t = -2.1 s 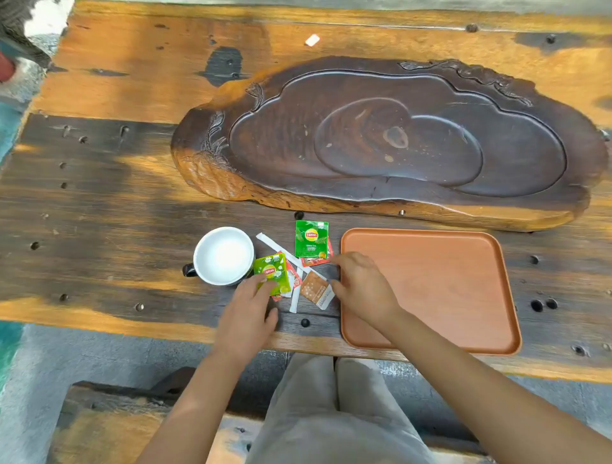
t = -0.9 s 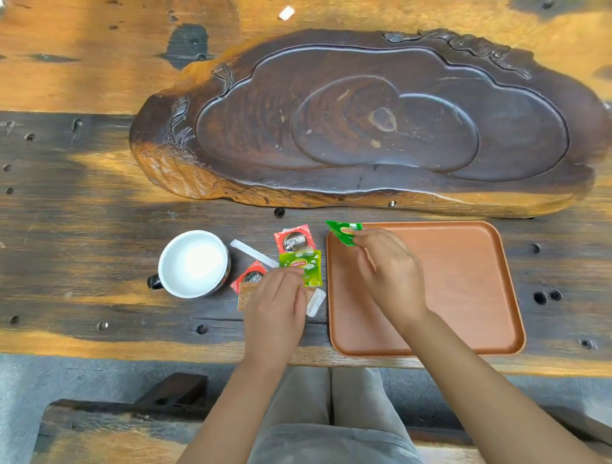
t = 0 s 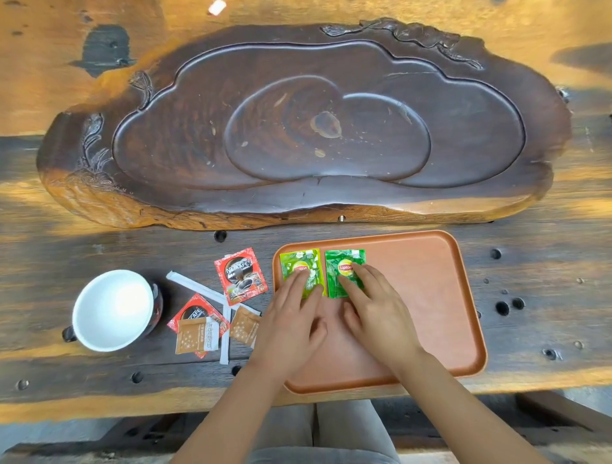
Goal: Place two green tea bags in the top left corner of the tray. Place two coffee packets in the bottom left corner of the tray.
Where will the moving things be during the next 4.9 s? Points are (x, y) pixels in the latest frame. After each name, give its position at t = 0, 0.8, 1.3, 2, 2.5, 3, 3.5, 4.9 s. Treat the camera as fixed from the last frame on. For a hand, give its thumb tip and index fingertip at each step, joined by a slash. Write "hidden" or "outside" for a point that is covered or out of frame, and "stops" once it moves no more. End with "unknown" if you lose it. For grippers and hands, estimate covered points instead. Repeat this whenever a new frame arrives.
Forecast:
dark green Lipton tea bag: (345, 272) (343, 258) (345, 265) stops
red Nescafe coffee packet: (198, 318) (198, 318) (214, 322) (193, 317) (205, 320) (167, 292) (309, 326) (309, 326)
red Nescafe coffee packet: (241, 276) (241, 276) (237, 277) (239, 276) (239, 277) (248, 271) (357, 323) (356, 319)
left hand: (320, 317)/(316, 290) (272, 315)/(273, 281) (210, 321)/(200, 294) (206, 353)/(195, 311) (203, 336)/(199, 307) (149, 298)/(163, 272) (294, 314)/(320, 305) (307, 356)/(320, 334)
right hand: (351, 302)/(344, 281) (330, 295)/(323, 273) (251, 286)/(240, 259) (251, 291)/(243, 262) (260, 280)/(245, 262) (268, 259)/(248, 253) (376, 313)/(352, 307) (360, 343)/(352, 314)

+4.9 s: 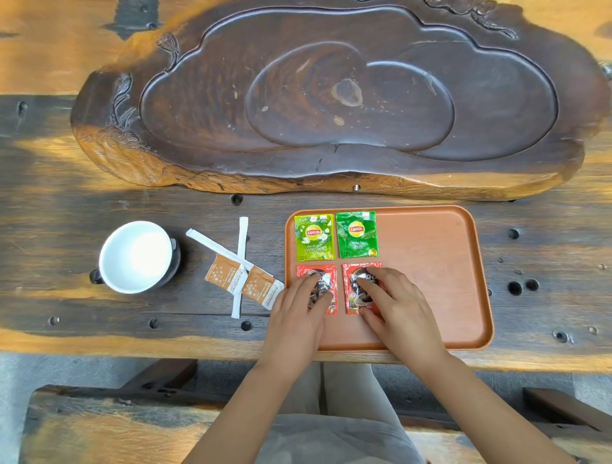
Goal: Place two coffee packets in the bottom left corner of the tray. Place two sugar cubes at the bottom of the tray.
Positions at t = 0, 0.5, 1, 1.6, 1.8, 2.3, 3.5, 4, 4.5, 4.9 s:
brown and white sugar packet: (226, 274) (226, 274) (224, 276) (267, 298) (319, 321) (329, 330) (331, 330) (323, 329) (315, 333) (315, 333)
brown and white sugar packet: (263, 288) (263, 288) (257, 286) (340, 287) (379, 317) (373, 329) (365, 333) (372, 328) (376, 328) (379, 327)
left hand: (312, 318)/(327, 298) (227, 278)/(210, 258) (228, 287)/(206, 266) (247, 305)/(253, 302) (295, 319)/(308, 318) (308, 330)/(311, 308) (331, 330)/(324, 298) (336, 379)/(339, 344) (306, 342)/(303, 313) (245, 292)/(233, 289)
right hand: (366, 310)/(359, 281) (290, 307)/(288, 282) (283, 319)/(271, 290) (346, 290)/(338, 290) (390, 323)/(375, 313) (386, 329)/(381, 315) (368, 318)/(360, 299) (376, 350)/(365, 331) (368, 331)/(360, 313) (260, 268)/(259, 256)

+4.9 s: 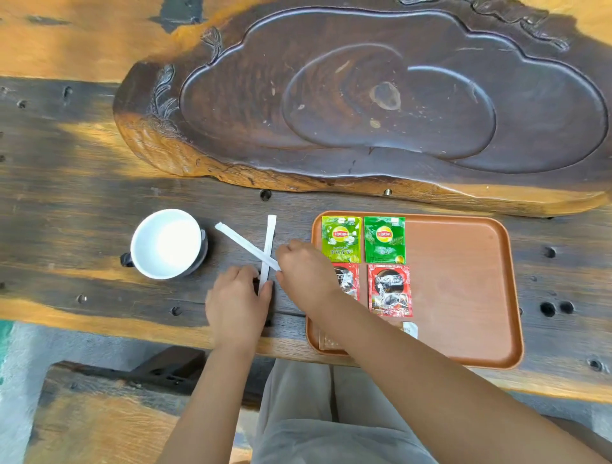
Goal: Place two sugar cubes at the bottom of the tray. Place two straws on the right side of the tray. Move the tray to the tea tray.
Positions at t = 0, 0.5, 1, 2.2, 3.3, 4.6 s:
white paper-wrapped straw: (266, 258) (263, 258) (417, 278) (432, 281) (402, 83) (402, 83)
white paper-wrapped straw: (253, 249) (260, 237) (464, 263) (471, 282) (435, 87) (435, 87)
orange-brown plastic tray: (414, 287) (414, 287) (414, 287) (414, 287) (414, 287) (410, 208)
left hand: (268, 288)/(256, 283) (259, 270)/(261, 276) (413, 286)/(421, 298) (441, 309)/(454, 258) (425, 282)/(425, 253) (279, 196)/(299, 183)
right hand: (286, 265)/(285, 254) (294, 260)/(292, 262) (474, 298)/(476, 305) (478, 300)/(469, 264) (496, 290)/(495, 266) (536, 225)/(521, 199)

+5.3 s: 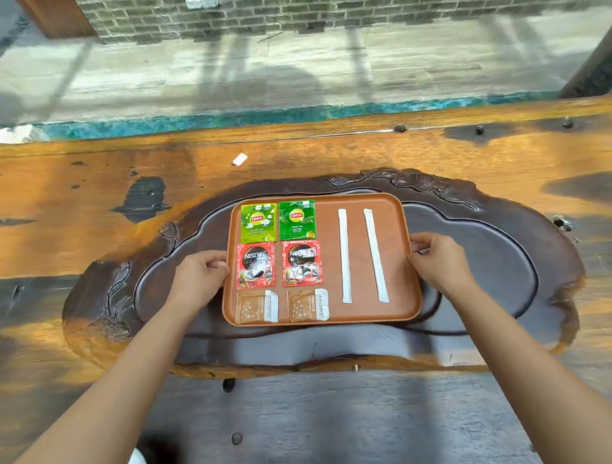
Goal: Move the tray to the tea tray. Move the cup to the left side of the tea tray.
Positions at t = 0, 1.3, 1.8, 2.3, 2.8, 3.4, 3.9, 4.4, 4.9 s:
black cup with white interior: (137, 456) (137, 456) (137, 456) (137, 456) outside (155, 421) (166, 295) (194, 261) (198, 259)
left hand: (222, 265)/(237, 258) (232, 271)/(238, 261) (216, 343)/(220, 331) outside/(91, 441) outside (98, 453)/(102, 461) (121, 298)/(123, 310) (154, 262)/(154, 269) (158, 259)/(167, 253)
right hand: (420, 254)/(403, 239) (418, 253)/(403, 238) (388, 313)/(384, 290) (281, 427)/(271, 391) (272, 432)/(274, 397) (274, 443)/(265, 395) stops

